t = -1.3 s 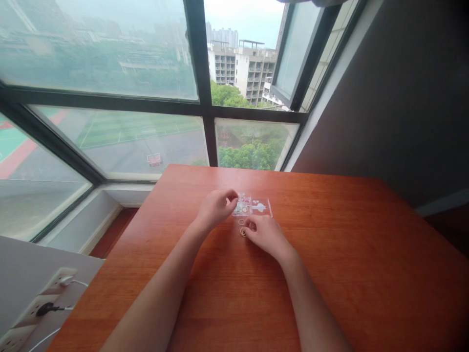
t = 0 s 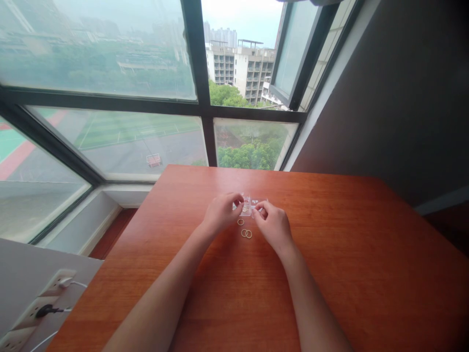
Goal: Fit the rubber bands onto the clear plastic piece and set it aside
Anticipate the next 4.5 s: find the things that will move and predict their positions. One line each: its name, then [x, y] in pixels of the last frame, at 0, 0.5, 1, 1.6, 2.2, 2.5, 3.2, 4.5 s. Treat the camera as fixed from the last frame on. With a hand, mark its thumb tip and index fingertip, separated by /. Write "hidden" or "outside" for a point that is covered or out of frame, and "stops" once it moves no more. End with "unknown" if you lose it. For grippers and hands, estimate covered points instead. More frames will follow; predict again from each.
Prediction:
small yellow rubber band: [240, 222] [240, 222] [240, 223] [242, 225] [243, 227] [249, 209] [248, 209] hidden
small yellow rubber band: [248, 235] [248, 235] [248, 235] [248, 235] [248, 235] [248, 235] [248, 235] [249, 207]
right hand: [256, 212]/[255, 213] [251, 219]/[249, 219] [243, 224]/[243, 224] [244, 227]/[248, 226] [247, 229]/[247, 230] [253, 214]/[253, 214] stops

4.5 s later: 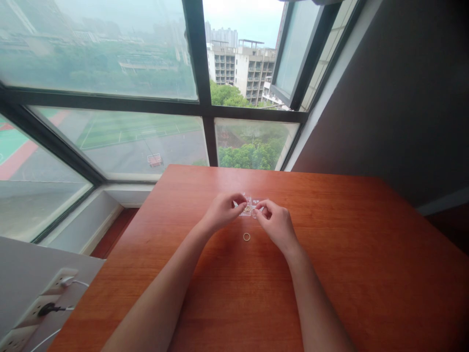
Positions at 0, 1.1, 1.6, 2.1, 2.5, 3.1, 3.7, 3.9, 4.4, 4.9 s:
small yellow rubber band: [246, 237] [246, 237] [246, 239] [251, 208] [250, 207] [248, 208] hidden hidden hidden hidden
left hand: [246, 205]/[247, 208] [238, 202]/[239, 203] [238, 201]/[239, 203] [248, 207]/[248, 210] [251, 208]/[250, 213] [242, 205]/[243, 206] [232, 213]/[237, 215] [233, 215]/[239, 216] [242, 212]/[237, 193] [239, 217]/[237, 198]
right hand: [257, 212]/[256, 212] [255, 216]/[252, 217] [250, 238]/[249, 240] [256, 212]/[255, 212] [256, 211]/[256, 211] [257, 211]/[257, 211] [260, 211]/[258, 210] [264, 211]/[261, 210] [270, 212]/[268, 208] [264, 210]/[267, 197]

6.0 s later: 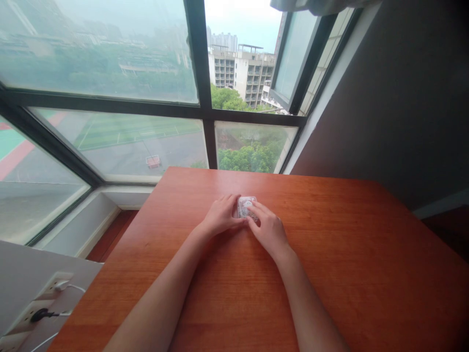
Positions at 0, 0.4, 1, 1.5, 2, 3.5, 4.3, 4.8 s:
clear plastic hinged box: [246, 207] [246, 207] [248, 209] [248, 209] [248, 210] [247, 210] [286, 196] [288, 200]
left hand: [247, 220]/[243, 198] [247, 220]/[243, 200] [244, 224]/[244, 198] [244, 224]/[244, 201] [245, 224]/[244, 200] [235, 197]/[236, 194] [238, 200]/[238, 203] [239, 201]/[239, 203]
right hand: [250, 218]/[246, 208] [251, 218]/[247, 208] [249, 218]/[251, 201] [250, 219]/[248, 205] [251, 220]/[248, 205] [239, 223]/[253, 209] [279, 203]/[289, 203] [283, 206]/[292, 206]

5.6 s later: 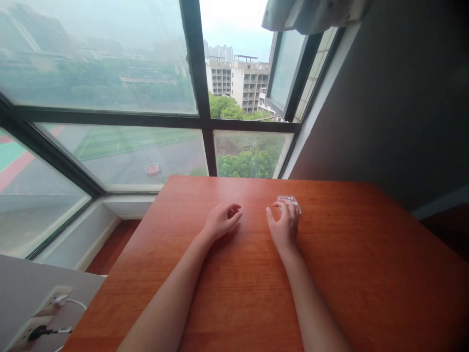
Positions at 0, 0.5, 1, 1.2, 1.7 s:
left hand: [240, 214]/[241, 210] [242, 221]/[248, 218] stops
right hand: [270, 209]/[273, 207] [248, 225]/[241, 220] stops

